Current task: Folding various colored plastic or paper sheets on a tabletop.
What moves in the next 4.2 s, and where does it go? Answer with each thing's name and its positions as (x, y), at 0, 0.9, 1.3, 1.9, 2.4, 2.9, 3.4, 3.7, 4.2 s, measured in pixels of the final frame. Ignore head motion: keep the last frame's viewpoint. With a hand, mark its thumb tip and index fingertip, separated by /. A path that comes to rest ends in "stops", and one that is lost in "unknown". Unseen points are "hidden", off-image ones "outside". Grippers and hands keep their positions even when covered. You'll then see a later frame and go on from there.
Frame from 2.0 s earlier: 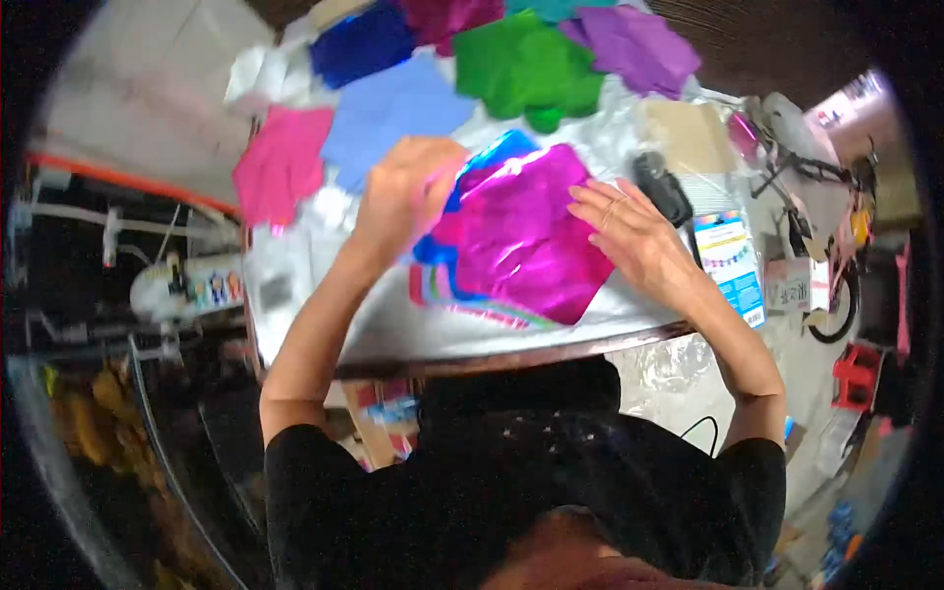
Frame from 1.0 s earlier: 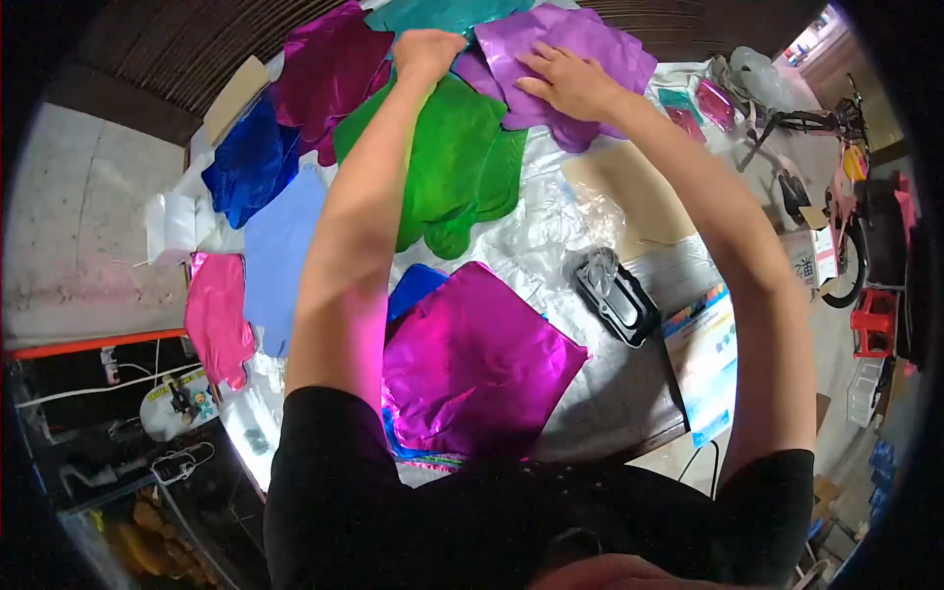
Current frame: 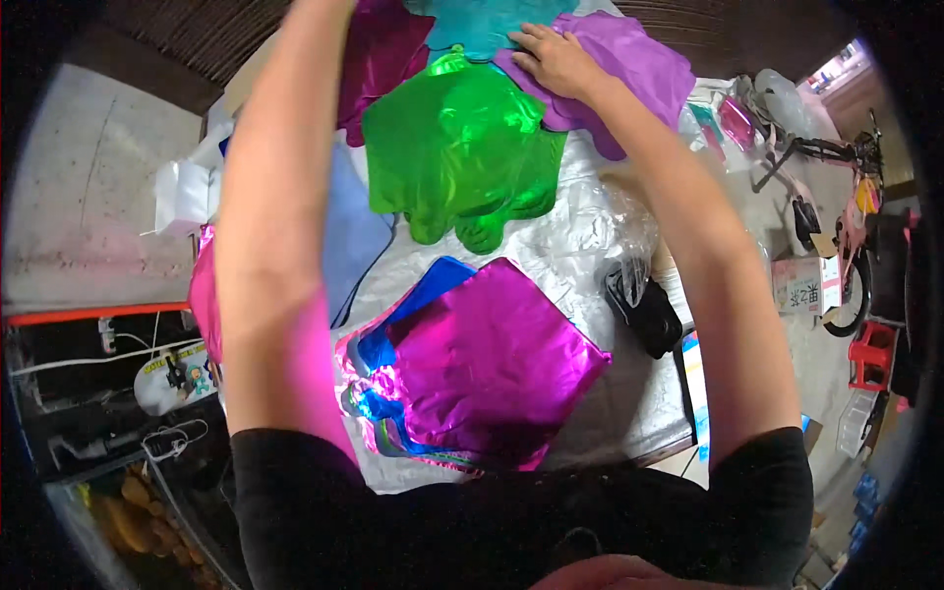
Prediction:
stack of colored foil sheets: (475, 366) (475, 366) (475, 366) (475, 366) (444, 349) (449, 342) (472, 322) (461, 313) (451, 295)
teal foil sheet: hidden (521, 341) (522, 319) (537, 287) (543, 276) (539, 275) (524, 276) (477, 288) (454, 278)
left hand: outside (484, 434)/(495, 431) (447, 420)/(461, 414) (321, 366)/(323, 353) (360, 347)/(348, 327) (352, 357)/(341, 334) (360, 397)/(342, 349) (359, 394)/(338, 345) (358, 394)/(342, 353)
right hand: (513, 58)/(512, 33) (642, 301)/(578, 333) (575, 337)/(575, 333) (586, 350)/(585, 332) (589, 348)/(588, 329) (577, 358)/(581, 341) (607, 352)/(592, 301) (570, 356)/(551, 308) (559, 323)/(524, 273)

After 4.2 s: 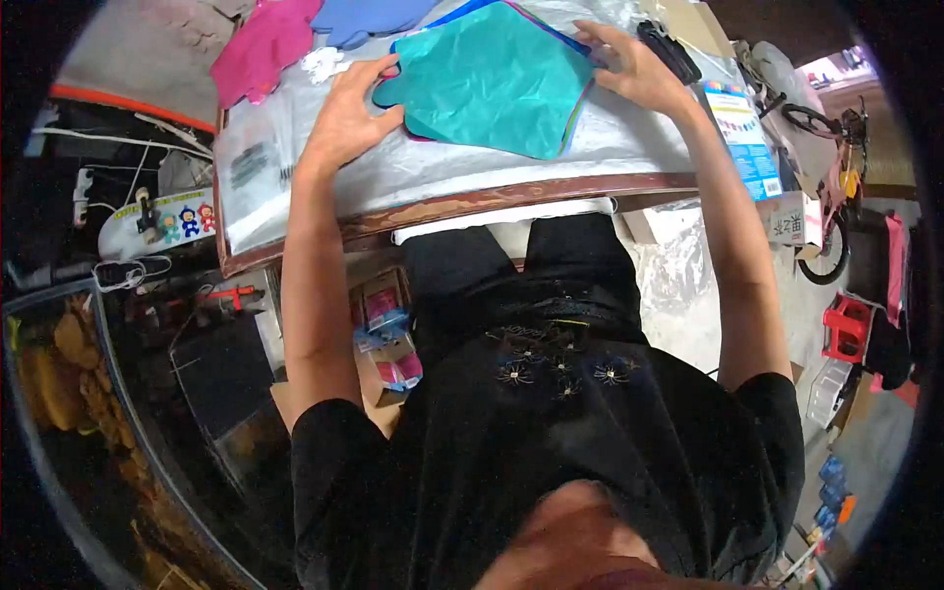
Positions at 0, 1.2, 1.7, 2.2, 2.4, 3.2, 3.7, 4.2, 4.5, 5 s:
white strip of bundled strings: (504, 215) (512, 210) (514, 228) (518, 243) stops
left hand: (398, 110)/(399, 57) (399, 243)/(394, 230) (390, 265)/(382, 243) (409, 301)/(406, 283) (410, 254)/(415, 241) (401, 105)/(401, 55) (390, 102)/(389, 55) (390, 98)/(388, 51) (395, 101)/(395, 53) (386, 107)/(383, 57)
right hand: (601, 69)/(575, 22) (619, 219)/(616, 213) (633, 229)/(632, 219) (623, 252)/(622, 228) (640, 168)/(632, 129) (597, 65)/(581, 30) (603, 72)/(582, 39) (605, 81)/(588, 50) (595, 88)/(579, 53) (600, 93)/(581, 64)

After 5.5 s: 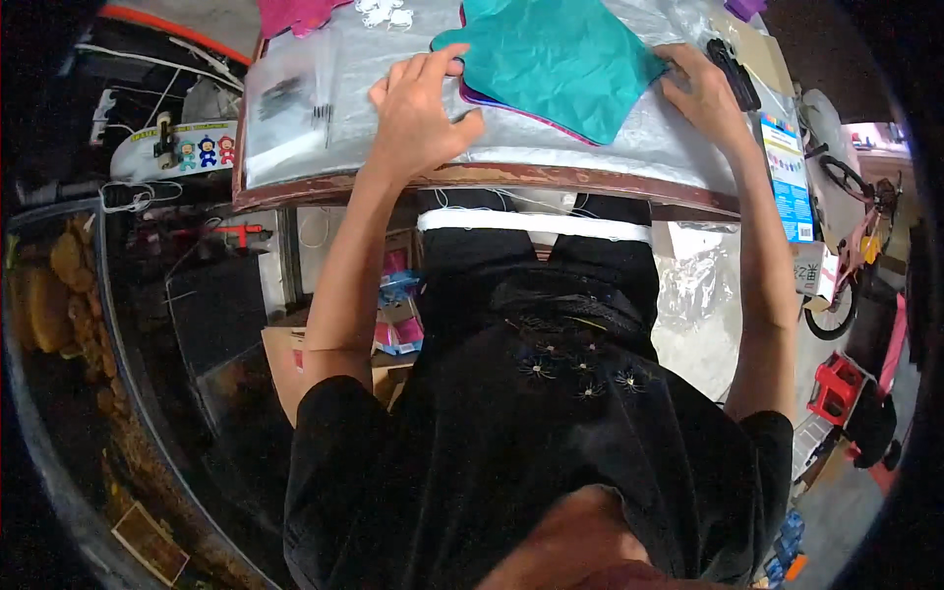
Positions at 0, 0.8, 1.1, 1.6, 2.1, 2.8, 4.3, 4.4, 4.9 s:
stack of colored foil sheets: (553, 62) (551, 63) (549, 63) (540, 63) (545, 64) (555, 65) (553, 76) (554, 67) (568, 49)
teal foil sheet: (553, 59) (551, 60) (550, 61) (542, 60) (546, 62) (555, 62) (554, 74) (555, 64) (566, 43)
left hand: (472, 112)/(467, 50) (450, 21)/(448, 16) (453, 23)/(447, 23) (451, 26)/(451, 26) (448, 28)/(454, 21) (436, 46)/(444, 31) (489, 94)/(492, 81) (490, 89)/(490, 79) (487, 89)/(476, 65)
right hand: (669, 81)/(660, 48) (670, 79)/(661, 51) (668, 78)/(660, 50) (654, 52)/(649, 34) (662, 91)/(644, 56) (665, 93)/(653, 68) (654, 110)/(626, 84) (651, 111)/(627, 83) (645, 104)/(636, 86)

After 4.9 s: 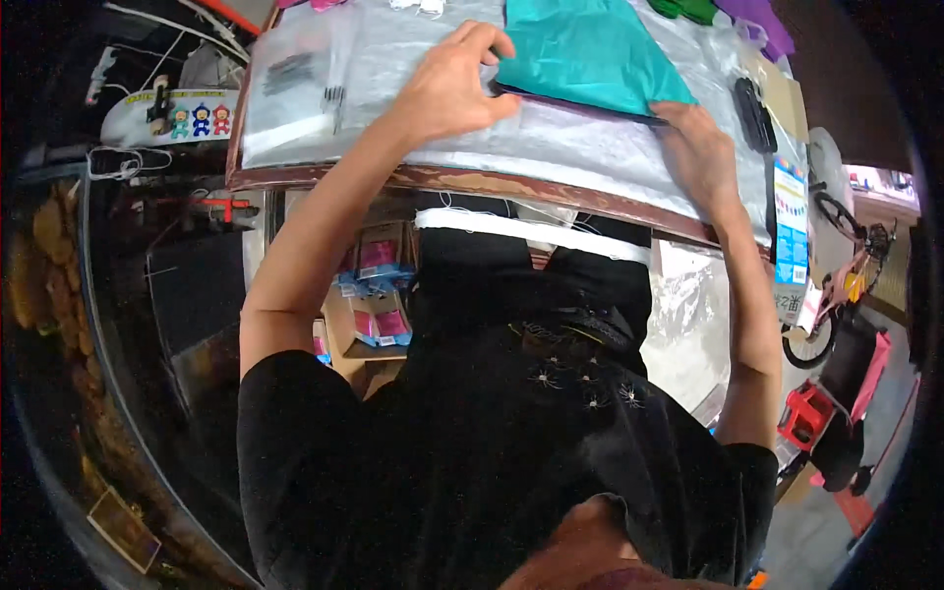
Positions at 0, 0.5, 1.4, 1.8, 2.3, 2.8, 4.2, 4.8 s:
teal foil sheet: (587, 53) (581, 29) (584, 34) (594, 35) (594, 31) (591, 30) (580, 26) (555, 13)
left hand: (512, 93)/(502, 67) (517, 79)/(500, 68) (507, 70)/(481, 73) (506, 70)/(481, 71) (495, 65)/(478, 49) (602, 97)/(587, 78) (579, 77)/(589, 69) (568, 73)/(584, 65)
right hand: (665, 131)/(659, 112) (665, 118)/(670, 120) (656, 108)/(668, 116) (594, 136)/(590, 83) unknown

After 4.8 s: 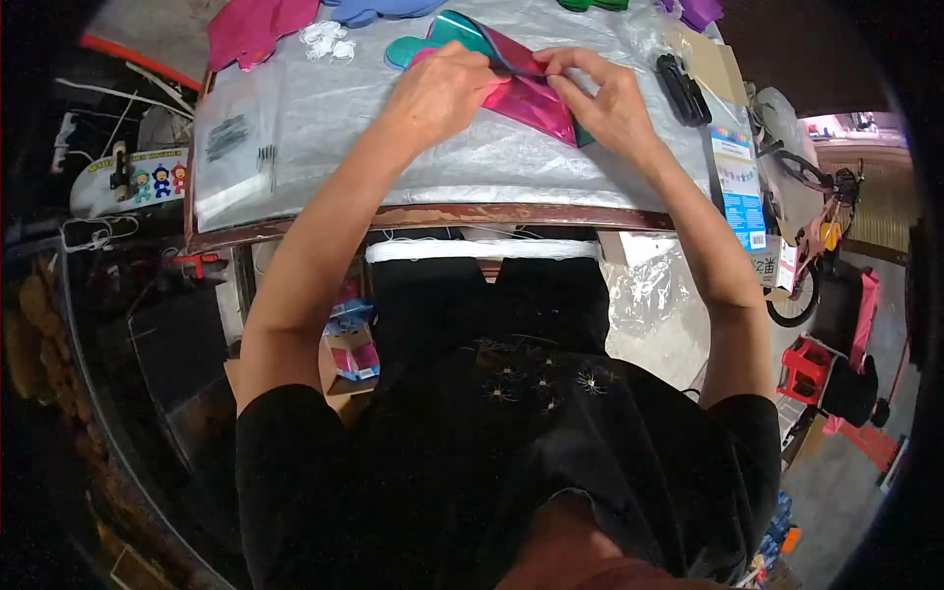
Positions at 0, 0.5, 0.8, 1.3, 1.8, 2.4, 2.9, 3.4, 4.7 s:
stack of colored foil sheets: (504, 80) (514, 80) (524, 80) (524, 77) (531, 82) (533, 89) (537, 93) (538, 89) (525, 72)
teal foil sheet: (460, 34) hidden hidden hidden (548, 154) (552, 155) (551, 153) (550, 152) (557, 116)
left hand: (482, 90)/(497, 79) (482, 67)/(477, 42) (495, 54)/(498, 36) (508, 42)/outside (533, 96)/(534, 88) (537, 108)/(537, 102) (538, 103)/(540, 94) (538, 102)/(538, 94) (499, 99)/(498, 91)
right hand: (556, 82)/(554, 72) (555, 112)/(551, 101) (545, 118)/(544, 108) (547, 118)/(542, 112) (547, 104)/(556, 102) (542, 33)/(560, 41) (551, 62)/(582, 80) (582, 106)/(591, 107) (577, 94)/(556, 77)

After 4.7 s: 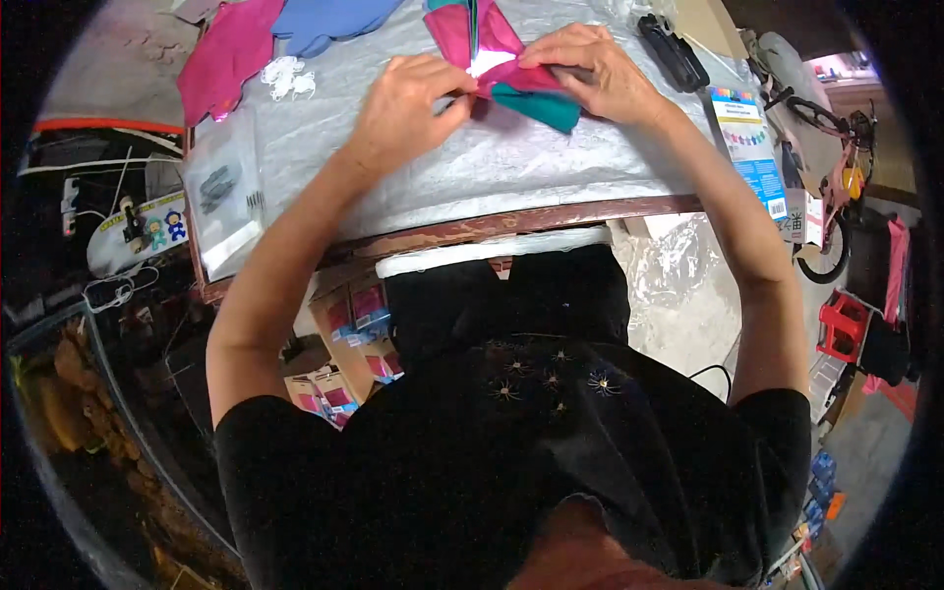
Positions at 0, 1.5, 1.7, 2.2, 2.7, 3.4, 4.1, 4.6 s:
stack of colored foil sheets: (496, 65) (467, 38) (476, 31) (486, 36) (476, 42) (471, 70) (500, 86) (489, 83)
teal foil sheet: (538, 106) (427, 11) (438, 5) (451, 4) (440, 4) (415, 4) (458, 4) (439, 10)
left hand: (471, 101)/(469, 93) (446, 37)/(397, 40) (450, 32)/(400, 38) (456, 32)/(413, 34) (465, 21)/(482, 17) (462, 54)/(472, 40) (500, 66)/(508, 57) (495, 63)/(496, 56)
right hand: (559, 76)/(531, 63) (507, 51)/(524, 55) (510, 52)/(526, 55) (516, 55)/(531, 53) (529, 78)/(546, 88) (540, 115)/(542, 113) (538, 58)/(528, 56) (538, 63)/(539, 58)

